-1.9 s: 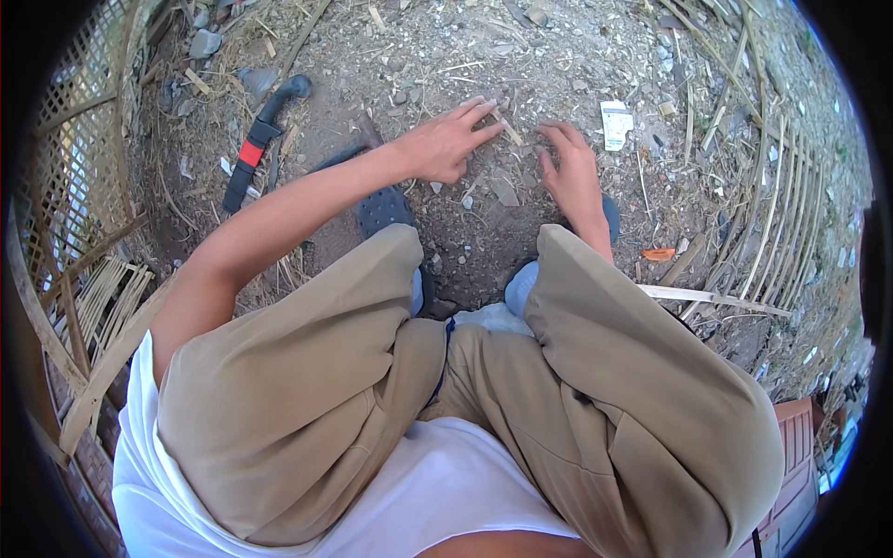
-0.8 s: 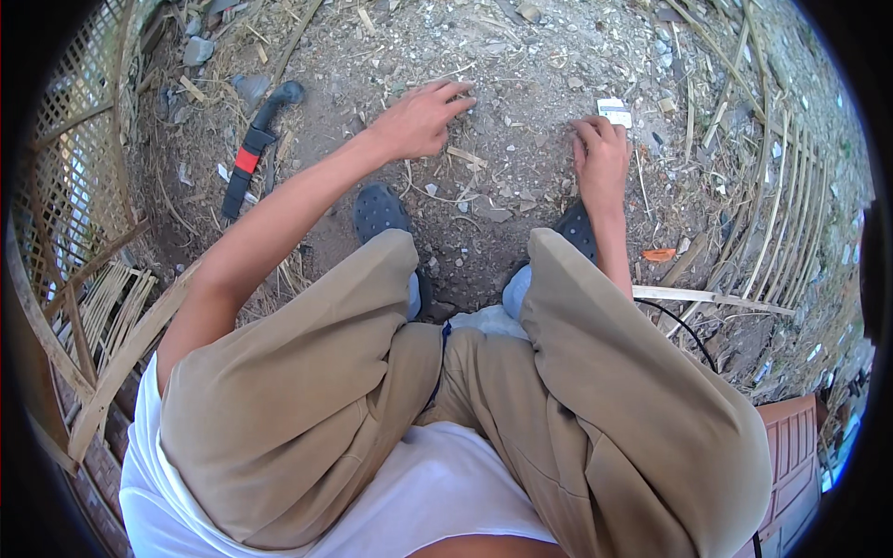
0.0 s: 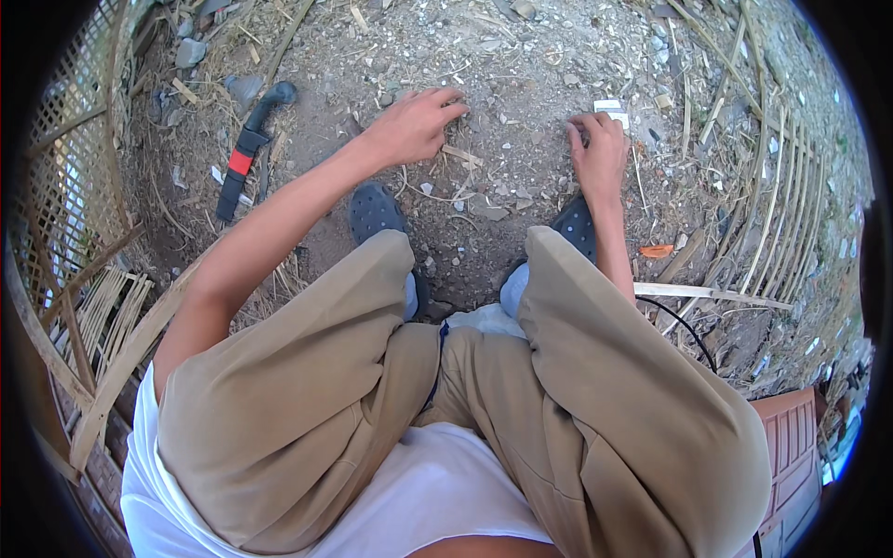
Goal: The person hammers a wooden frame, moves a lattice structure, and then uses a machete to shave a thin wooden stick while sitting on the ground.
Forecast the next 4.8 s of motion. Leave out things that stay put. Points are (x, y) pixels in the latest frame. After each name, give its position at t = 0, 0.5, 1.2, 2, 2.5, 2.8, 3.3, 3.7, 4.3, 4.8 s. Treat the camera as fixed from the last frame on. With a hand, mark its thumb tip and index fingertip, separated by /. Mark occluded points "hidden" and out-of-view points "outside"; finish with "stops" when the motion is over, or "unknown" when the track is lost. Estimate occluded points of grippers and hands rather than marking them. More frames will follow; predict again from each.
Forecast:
left hand: (435, 127)/(463, 107) (433, 126)/(463, 105) (526, 123)/(561, 116) (562, 120)/(582, 113) (566, 130)/(567, 120) (554, 116)/(552, 109) (568, 118)/(568, 106) (558, 126)/(551, 117) (555, 160)/(557, 155) (573, 167)/(576, 166)
right hand: (574, 129)/(577, 122) (597, 139)/(600, 134) (564, 194)/(560, 177) (547, 173)/(555, 164) (552, 166)/(561, 155) (559, 162)/(568, 154) (557, 162)/(566, 153) (556, 163)/(566, 155) (563, 168)/(572, 161) (579, 180)/(585, 172)

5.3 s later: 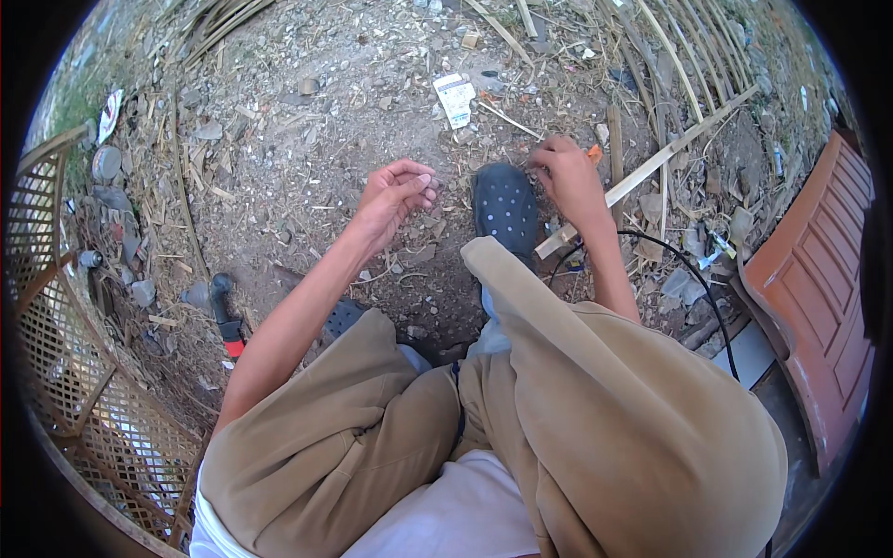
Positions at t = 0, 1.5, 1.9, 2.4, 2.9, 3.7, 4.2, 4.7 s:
left hand: (427, 178)/(432, 173) (402, 155)/(401, 156) (346, 176)/(345, 171) (324, 253)/(328, 251) (322, 263)/(326, 264) (324, 260)/(328, 262) stops
right hand: (537, 175)/(531, 166) (414, 162)/(415, 147) (359, 121)/(359, 107) (349, 90)/(340, 84) (349, 83)/(344, 77) (368, 75)/(363, 69) (372, 73)/(373, 65) (360, 75)/(355, 68)

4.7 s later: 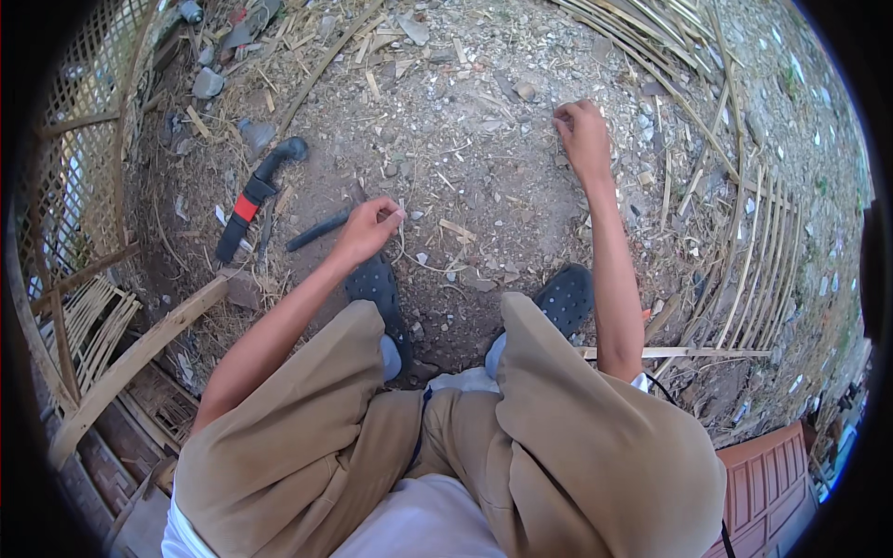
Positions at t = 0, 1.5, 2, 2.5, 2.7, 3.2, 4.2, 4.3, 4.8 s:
right hand: (558, 120)/(560, 111) (558, 131)/(564, 126) (574, 96)/(580, 95) (561, 124)/(562, 118) (540, 119)/(545, 114) (539, 120)/(549, 123) (523, 100)/(524, 87) (515, 114)/(517, 98) (480, 237)/(472, 224)

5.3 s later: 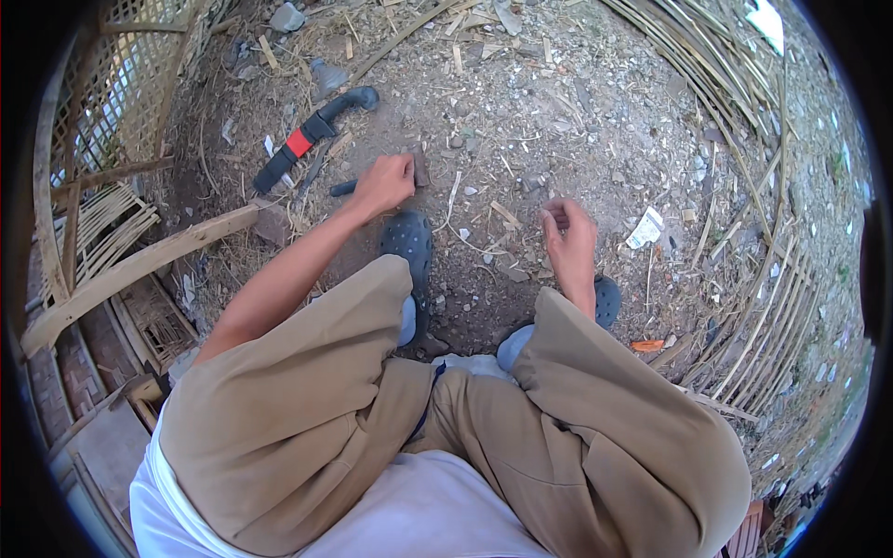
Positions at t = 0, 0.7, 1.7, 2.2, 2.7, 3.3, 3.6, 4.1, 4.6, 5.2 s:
left hand: (402, 175)/(403, 175) (362, 167)/(358, 166) (696, 92)/(714, 99) (705, 105)/(722, 112) (706, 104)/(723, 112) (690, 101)/(706, 106) (685, 93)/(701, 98) (683, 92)/(698, 97) (680, 92)/(695, 95) (596, 10)/(615, 9)
right hand: (543, 210)/(548, 206) (534, 223)/(541, 224) (558, 321)/(560, 319) (499, 373)/(504, 375) (520, 357)/(527, 358) (589, 318)/(597, 318) (601, 303)/(609, 302) (648, 265)/(656, 263) (702, 187)/(708, 183) (663, 275)/(670, 267)

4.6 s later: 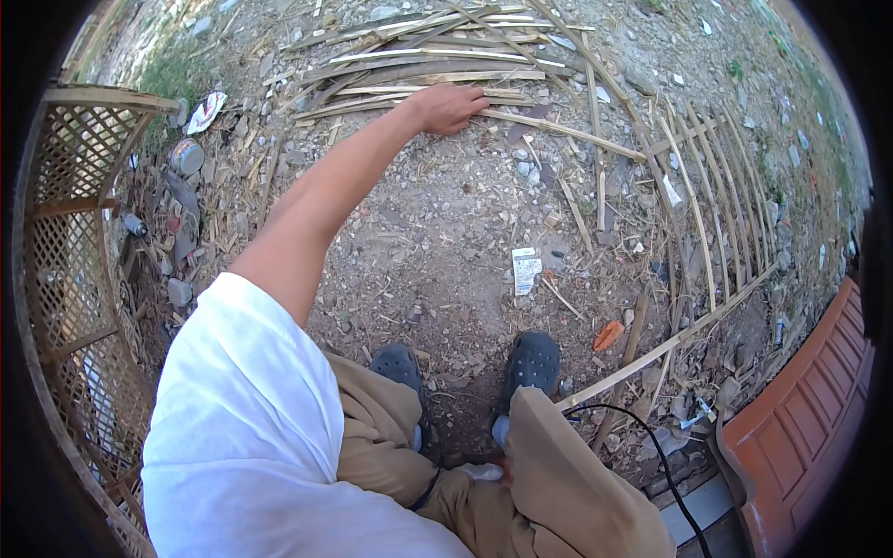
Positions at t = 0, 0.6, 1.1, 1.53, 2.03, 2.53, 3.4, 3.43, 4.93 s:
flat bamboo strip: hidden hidden hidden hidden hidden hidden (428, 53) (410, 59) (352, 168)
left hand: (465, 118)/(479, 105) (345, 133)/(357, 116) (234, 221)/(229, 215) (235, 220)/(227, 213) (303, 230)/(300, 221) (309, 385)/(311, 373) (334, 398)/(334, 388) (335, 399)/(335, 389) (294, 226)/(311, 217)
right hand: (552, 169)/(555, 160) (573, 280)/(574, 268) (510, 346)/(505, 334) (358, 140)/(362, 115) (471, 52)/(481, 49) (541, 83)/(524, 63) (522, 46)/(528, 42) (529, 41)/(536, 37) (458, 234)/(451, 252)

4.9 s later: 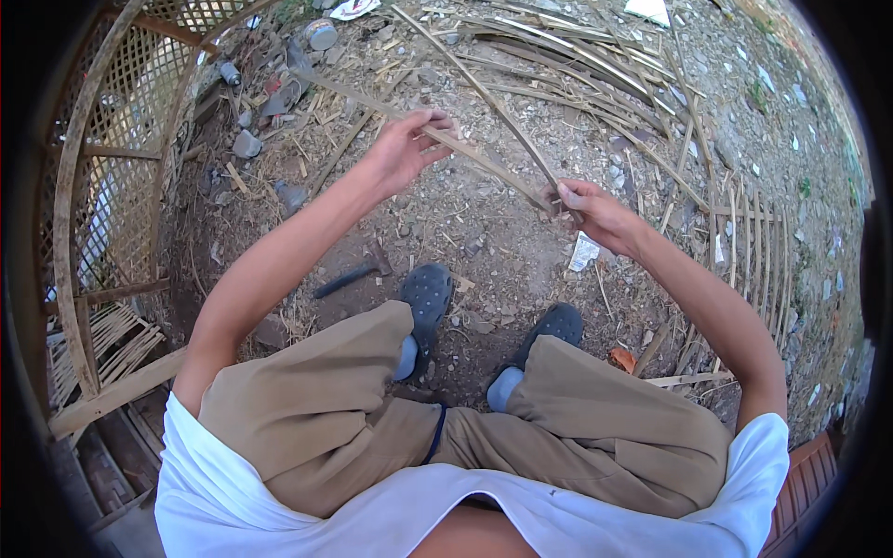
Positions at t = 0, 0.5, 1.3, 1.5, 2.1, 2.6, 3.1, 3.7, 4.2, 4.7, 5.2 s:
machete with black handle: (314, 214) (314, 214) (314, 214) (314, 214) (314, 214) (314, 214) (314, 214) (315, 215) (429, 256) (452, 244) (559, 172)
black sheath with red band: (282, 254) (282, 254) (282, 254) (282, 254) (282, 254) (282, 254) (282, 254) (279, 262) (336, 251) (351, 240) (252, 240)
flat bamboo strip: (488, 100) (574, 136) (473, 158) (483, 166) (476, 172) (457, 179) stops
thin bamboo stick: (430, 133) (307, 188) (352, 154) stops
left hand: (429, 111)/(444, 114) (332, 120)/(335, 128) (352, 93)/(360, 68) (372, 153)/(397, 125) (387, 198)/(383, 190) (404, 241)/(397, 238) (318, 216)/(315, 199) (298, 252)/(285, 226) (396, 267)/(400, 240) (414, 251)/(410, 227) (347, 234)/(350, 210)
right hand: (559, 184)/(544, 198) (596, 201)/(586, 209) (566, 221)/(560, 224) (580, 215)/(577, 213) (609, 197)/(607, 175) (572, 235)/(569, 234) (565, 239)/(563, 240) (574, 256)/(563, 260) (474, 251)/(479, 226) (486, 274)/(496, 265) (613, 189)/(618, 226)

